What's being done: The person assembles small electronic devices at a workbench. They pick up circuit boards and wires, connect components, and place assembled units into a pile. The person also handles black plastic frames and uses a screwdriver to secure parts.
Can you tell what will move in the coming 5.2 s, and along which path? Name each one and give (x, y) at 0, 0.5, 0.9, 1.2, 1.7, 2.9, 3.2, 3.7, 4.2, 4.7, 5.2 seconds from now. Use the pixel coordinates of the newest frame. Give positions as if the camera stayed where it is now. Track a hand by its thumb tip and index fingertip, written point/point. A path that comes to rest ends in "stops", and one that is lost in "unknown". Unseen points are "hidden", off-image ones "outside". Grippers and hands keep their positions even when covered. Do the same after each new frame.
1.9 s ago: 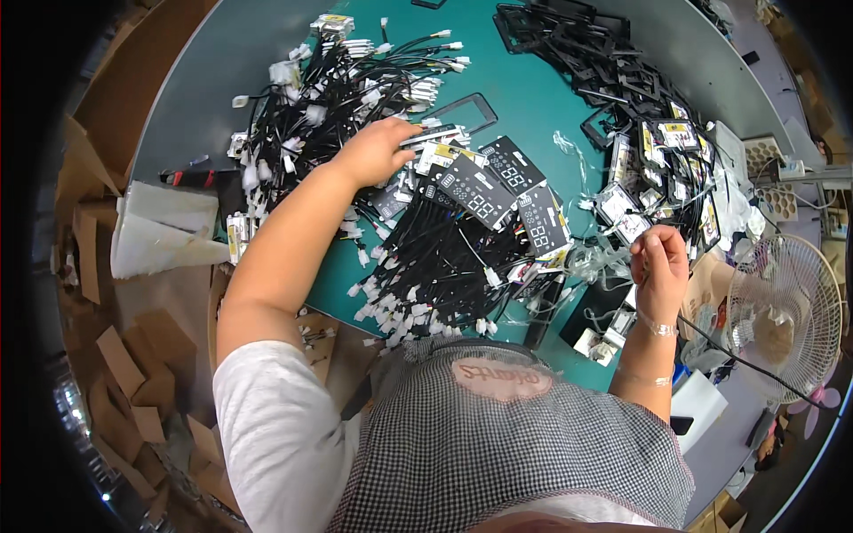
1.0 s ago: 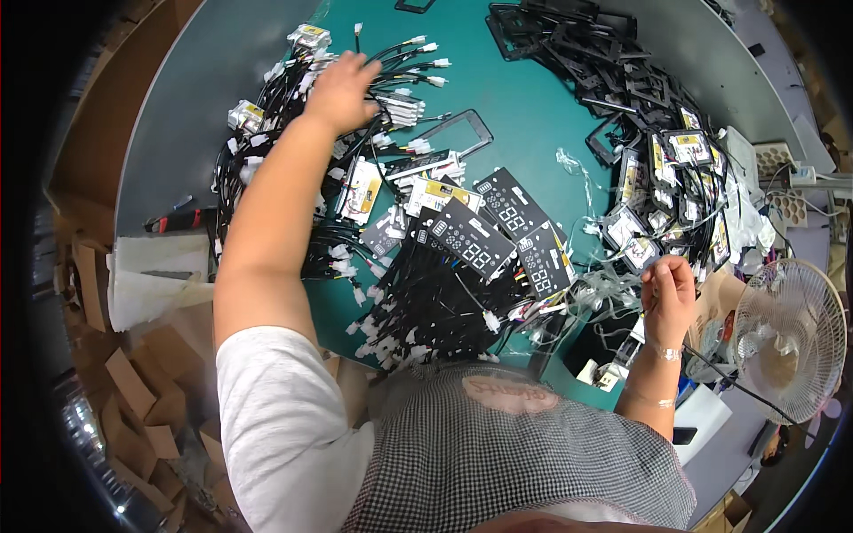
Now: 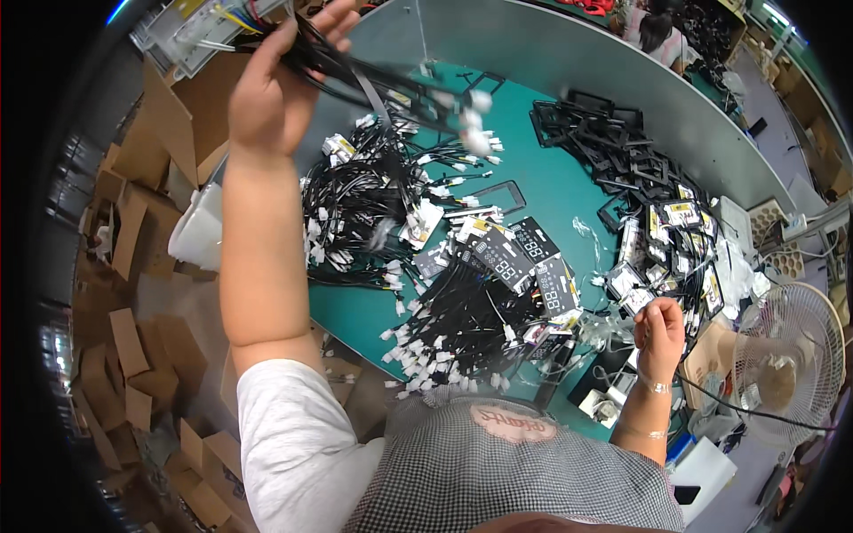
stack of wired display modules: (200, 29) (481, 169) (526, 243) (527, 245) (385, 229) (436, 231) (471, 205) stops
bunch of clear tape strips: (602, 329) (603, 368) (574, 367) (578, 377) (681, 321) (660, 346) (673, 384) (634, 387) (459, 260) (585, 388) (579, 480)
left hand: (292, 15)/(334, 6) (446, 231)/(467, 252) (524, 331)/(535, 319) (530, 332)/(530, 311) (346, 283)/(352, 256) (451, 266)/(426, 230) (585, 410)/(613, 281) (598, 441)/(594, 434) (295, 119)/(336, 119) (612, 295)/(607, 312) (552, 497)/(568, 482)
right hand: (656, 306)/(652, 307) (643, 334)/(639, 330) (552, 338)/(578, 318) (588, 334)/(593, 330) (780, 325)/(775, 337) (721, 325)/(718, 327) (767, 407)/(757, 406) (727, 379)/(723, 376) (534, 433)/(547, 386) (556, 458)/(544, 426) (585, 495)/(585, 476)

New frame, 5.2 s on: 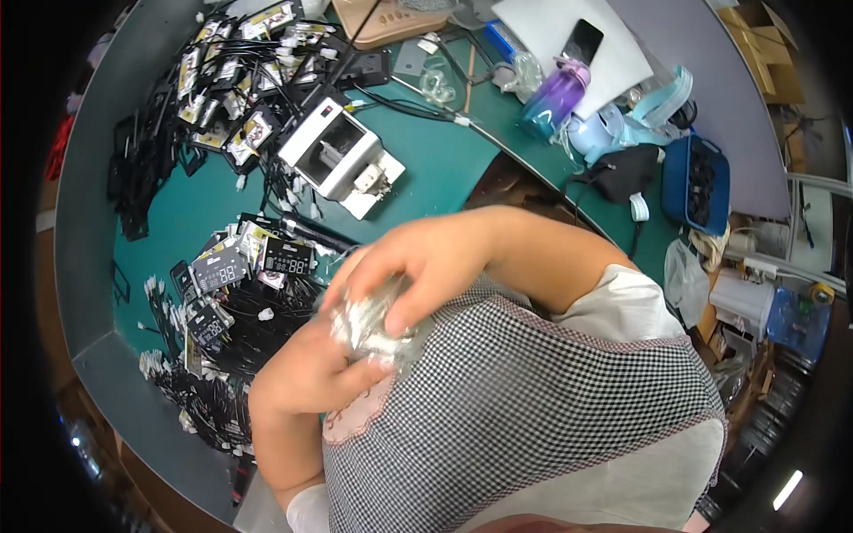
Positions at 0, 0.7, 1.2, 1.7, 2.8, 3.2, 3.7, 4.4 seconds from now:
bunch of clear tape strips: (373, 326) (495, 221) hidden hidden hidden hidden hidden hidden
stack of wired display modules: (211, 367) (211, 367) (211, 367) (211, 367) (211, 367) (215, 358) (183, 406) outside
left hand: (386, 378)/(388, 327) (317, 315)/(314, 279) (277, 343)/(275, 318) (281, 389)/(271, 377) (217, 322)/(197, 318) (225, 364)/(221, 376) (191, 417)/(197, 408) outside
right hand: (397, 329)/(368, 319) (515, 223)/(518, 216) (438, 221)/(426, 224) (359, 261)/(340, 259) (296, 310)/(284, 299) (287, 298)/(275, 289) (308, 277)/(292, 268) (320, 269)/(300, 260)

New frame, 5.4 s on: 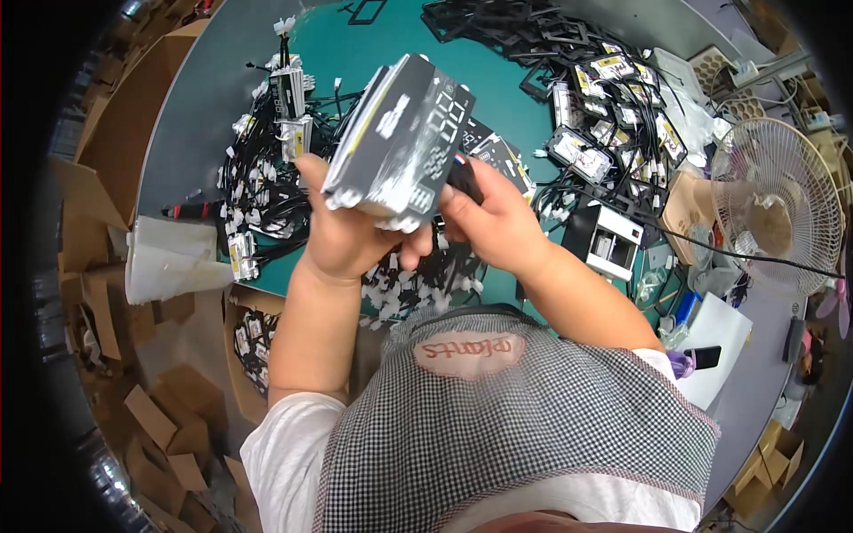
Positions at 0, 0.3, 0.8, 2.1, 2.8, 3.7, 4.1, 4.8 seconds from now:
stack of wired display modules: (397, 140) (470, 133) (441, 132) (483, 158) (478, 153) (445, 200) (457, 255) (265, 180)
clear tape strip: hidden hidden hidden (518, 179) (559, 180) (562, 201) (595, 193) (533, 155)
left hand: (293, 161)/(420, 163) (458, 199)/(477, 210) (457, 181)/(456, 199) (486, 217)/(481, 202) (447, 192)/(448, 233) (389, 247)/(420, 232) (414, 279)/(408, 264) (249, 223)/(284, 220)
right hand: (433, 197)/(437, 164) (488, 190)/(486, 233) (501, 218)/(510, 199) (535, 188)/(534, 187) (584, 180)/(580, 183) (623, 146)/(623, 150) (713, 136)/(711, 137) (729, 168)/(727, 188)

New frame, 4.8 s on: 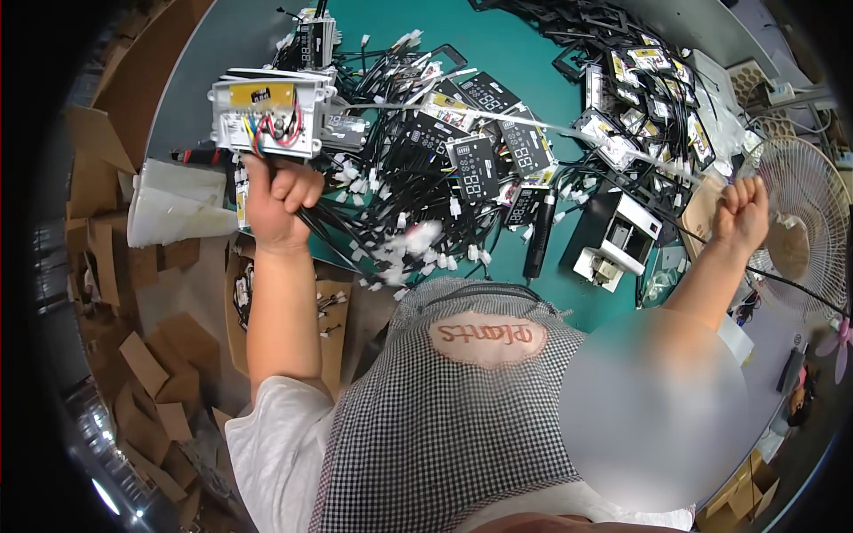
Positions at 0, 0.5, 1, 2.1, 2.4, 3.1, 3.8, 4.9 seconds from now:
stack of wired display modules: (271, 113) (226, 160) (350, 103) (388, 97) (388, 97) (388, 97) (388, 97) hidden
stack of wired display modules: (345, 131) (345, 131) hidden (348, 137) (274, 74) (166, 69) (129, 101) (408, 70)
clear tape strip: (560, 129) (593, 158) (734, 209) (643, 155) (643, 163) hidden hidden hidden
left hand: (250, 159)/(286, 158) (225, 182)/(224, 196) (342, 140)/(335, 137) (337, 147)/(346, 113) (266, 79)/(270, 73) (140, 84)/(150, 84) (111, 89)/(126, 87) (417, 93)/(394, 88)
right hand: (760, 177)/(756, 197) (805, 237)/(801, 251) (793, 193)/(788, 210) (695, 111)/(692, 114) (706, 123)/(703, 126) (682, 111)/(679, 118) (681, 119)/(677, 121) (635, 121)/(635, 125)

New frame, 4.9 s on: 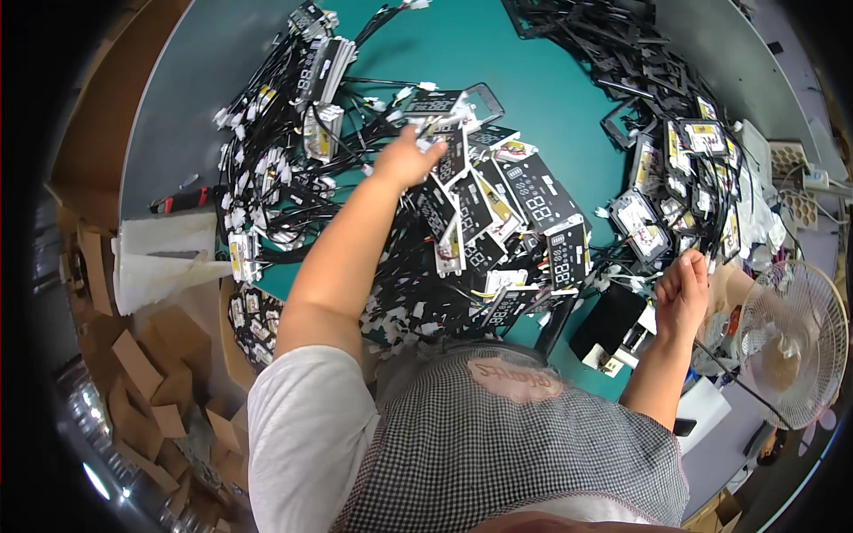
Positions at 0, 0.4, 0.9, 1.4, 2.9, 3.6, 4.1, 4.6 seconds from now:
stack of wired display modules: (436, 109) (426, 101) (426, 101) (414, 113) (329, 216) (72, 381) (449, 245) (529, 260)
left hand: (446, 145)/(416, 127) (365, 137)/(357, 107) (335, 144)/(326, 131) (315, 150)/(304, 140) (307, 232)/(304, 213) (97, 315)/(118, 295) (454, 320)/(466, 314) (485, 325)/(474, 304)
right hand: (686, 255)/(685, 259) (675, 237)/(674, 242) (683, 260)/(682, 263) (682, 257)/(680, 260) (670, 290)/(668, 294) (669, 298)/(668, 299) (611, 354)/(611, 342) (555, 371)/(575, 348)

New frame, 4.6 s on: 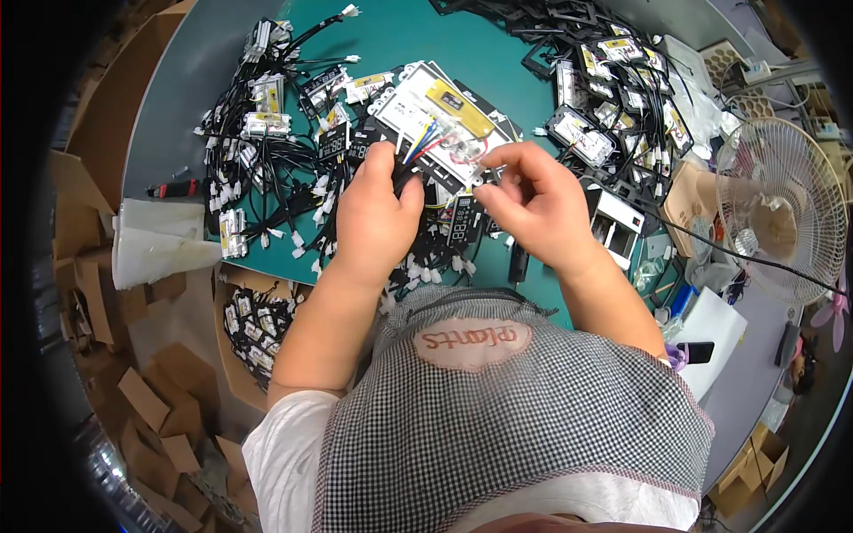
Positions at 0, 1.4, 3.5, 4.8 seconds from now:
stack of wired display modules: (440, 123) (454, 135) (356, 125) (356, 125)
clear tape strip: (480, 171) (489, 181) (573, 171) (519, 187)
left hand: (413, 180)/(398, 159) (402, 184)/(402, 146) (343, 176)/(328, 157) (357, 212)/(356, 203)
right hand: (482, 194)/(493, 168) (503, 187)/(503, 186) (603, 169)/(603, 170) (543, 202)/(538, 184)

